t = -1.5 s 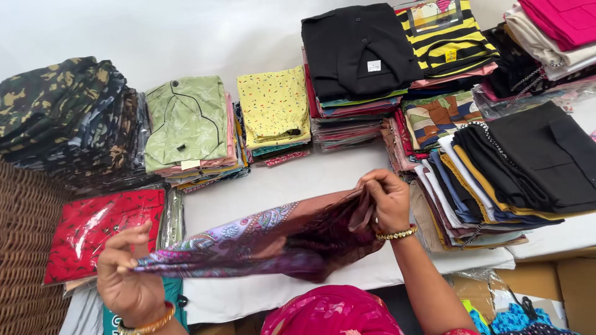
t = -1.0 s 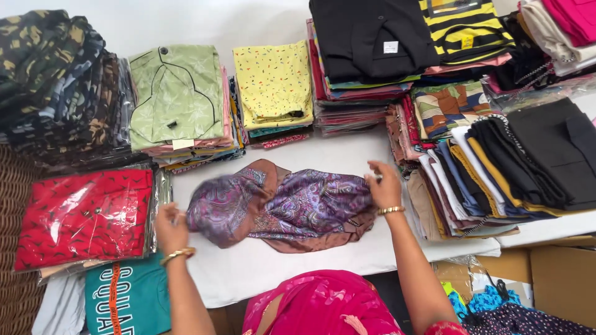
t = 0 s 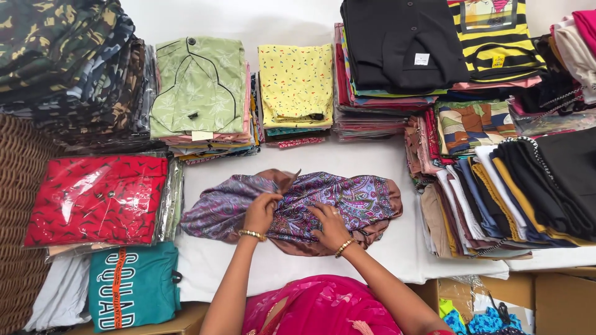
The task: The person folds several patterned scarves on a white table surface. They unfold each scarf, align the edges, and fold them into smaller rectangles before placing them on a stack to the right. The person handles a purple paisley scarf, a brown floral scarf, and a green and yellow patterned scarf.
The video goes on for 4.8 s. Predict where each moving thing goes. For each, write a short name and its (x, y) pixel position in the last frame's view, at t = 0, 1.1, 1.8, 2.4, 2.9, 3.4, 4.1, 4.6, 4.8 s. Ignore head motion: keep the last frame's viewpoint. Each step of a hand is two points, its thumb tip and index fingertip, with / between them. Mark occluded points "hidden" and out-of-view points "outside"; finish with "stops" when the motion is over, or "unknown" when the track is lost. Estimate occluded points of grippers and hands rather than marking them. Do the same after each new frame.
purple paisley scarf with brown border: (292, 208) (294, 215) (295, 216) (296, 215) (294, 211) (296, 212) (297, 214) (298, 225) (298, 232)
left hand: (270, 202)/(277, 195) (285, 255)/(285, 243) (274, 244)/(275, 241) (270, 243)/(272, 236) (271, 238)/(273, 237) (280, 245)/(270, 236) (271, 246)/(267, 241) (243, 272)/(244, 269) (191, 293)/(194, 291)
right hand: (313, 235)/(309, 210) (305, 252)/(296, 246) (287, 249)/(284, 246) (281, 246)/(281, 241) (278, 246)/(279, 241) (274, 245)/(274, 240) (272, 243)/(270, 234) (261, 249)/(253, 241) (272, 239)/(268, 235)

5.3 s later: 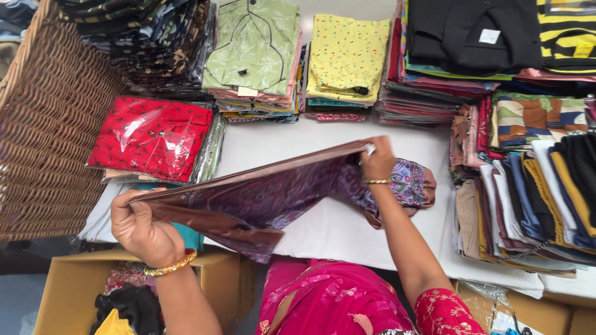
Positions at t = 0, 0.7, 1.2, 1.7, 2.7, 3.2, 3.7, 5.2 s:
purple paisley scarf with brown border: (289, 191) (299, 161) (309, 106) (315, 140) (321, 176) (312, 166) (322, 164) (325, 194)
left hand: (136, 198)/(135, 195) (114, 147)/(116, 147) (78, 61)/(78, 66) (108, 153)/(112, 152) (159, 192)/(163, 194) (185, 139)/(184, 137) (265, 177)/(251, 162) (255, 206)/(275, 195)
right hand: (366, 148)/(367, 141) (480, 119)/(480, 106) (578, 55)/(578, 55) (457, 203)/(463, 193) (460, 208)/(459, 203) (449, 148)/(455, 139) (350, 202)/(344, 182) (337, 185)/(344, 183)

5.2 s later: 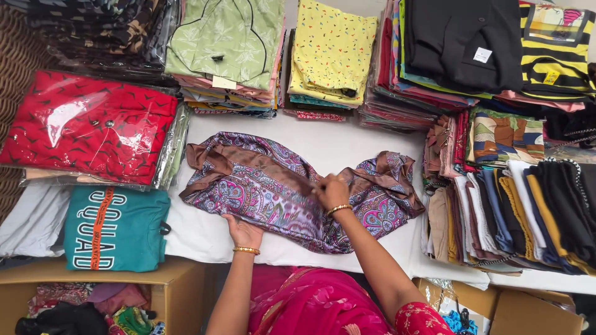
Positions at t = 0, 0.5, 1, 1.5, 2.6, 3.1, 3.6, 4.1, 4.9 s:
purple paisley scarf with brown border: (300, 198) (302, 197) (301, 192) (309, 194) (353, 120) (289, 181) (270, 182) (267, 180) (347, 137)
left hand: (223, 213)/(243, 197) (279, 217)/(276, 212) (274, 207)/(271, 198) (264, 195)/(259, 166) (303, 63)/(293, 20) (195, 176)/(198, 161) (220, 217)/(196, 210) (228, 222)/(206, 216) (255, 113)/(241, 85)
right hand: (312, 189)/(319, 187) (319, 185)/(322, 181) (333, 189)/(340, 190) (392, 168)/(390, 165) (461, 81)/(487, 73) (280, 257)/(273, 256) (344, 167)/(348, 158) (336, 162)/(347, 158) (457, 129)/(463, 127)

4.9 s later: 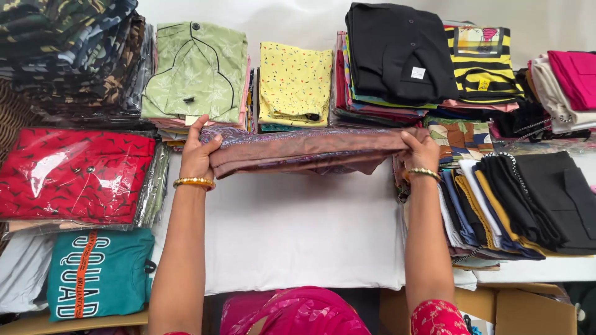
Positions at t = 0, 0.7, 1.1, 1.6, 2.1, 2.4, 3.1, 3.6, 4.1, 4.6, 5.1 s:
purple paisley scarf with brown border: (307, 151) (269, 213) (265, 216) (266, 211) (266, 211) (264, 210) (262, 214) (261, 183) (275, 156) (278, 204) (277, 206)
left hand: (220, 138)/(206, 116) (202, 252)/(192, 235) (220, 207)/(219, 195) (205, 208)/(201, 203) (187, 224)/(187, 215) (188, 226)/(186, 220) (182, 226)/(180, 217) (176, 173)/(173, 166) (188, 180)/(194, 176) (204, 253)/(210, 239) (241, 233)/(243, 224)
right hand: (405, 133)/(411, 131) (345, 222)/(352, 214) (315, 172)/(310, 162) (319, 163)/(315, 158) (322, 175)/(319, 172) (327, 188)/(329, 185) (323, 170)/(325, 165) (353, 149)/(346, 145) (371, 180)/(370, 177) (358, 239)/(357, 232) (345, 186)/(349, 179)

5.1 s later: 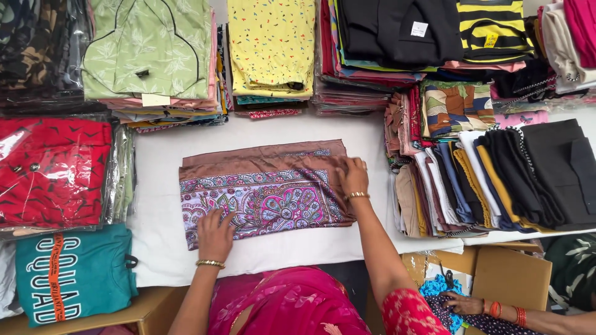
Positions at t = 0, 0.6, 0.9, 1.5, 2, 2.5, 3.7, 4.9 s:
left hand: (229, 224)/(231, 214) (251, 229)/(246, 205) (225, 229)/(216, 206) (210, 244)/(206, 221) (188, 237)/(189, 226) (187, 242)/(185, 223) (245, 187)/(235, 165) (233, 218)/(218, 199)
right hand: (339, 167)/(343, 159) (281, 220)/(281, 207) (330, 198)/(341, 178) (322, 217)/(316, 205) (351, 214)/(350, 208) (351, 228)/(345, 218) (285, 183)/(288, 168) (305, 210)/(315, 187)

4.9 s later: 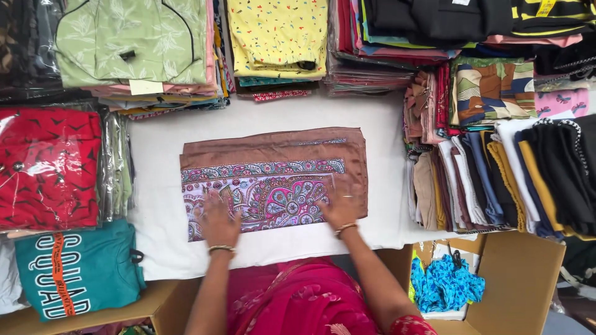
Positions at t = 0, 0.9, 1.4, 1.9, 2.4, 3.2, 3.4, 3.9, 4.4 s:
purple paisley scarf with brown border: (274, 183) (276, 182) (276, 183) (276, 188) (278, 209) (275, 168) (275, 165) (275, 170) (278, 195)
left hand: (240, 211)/(224, 191) (197, 222)/(176, 217) (199, 218)/(199, 223) (191, 229)/(198, 233) (176, 232)/(184, 232) (225, 206)/(224, 189) (208, 212)/(213, 194) (192, 206)/(194, 199) (189, 185)/(187, 181)
right hand: (315, 202)/(326, 179) (354, 211)/(375, 189) (348, 206)/(360, 202) (358, 210)/(354, 213) (367, 205)/(371, 207) (337, 190)/(333, 172) (350, 183)/(343, 169) (358, 176)/(358, 167) (355, 157)/(354, 151)

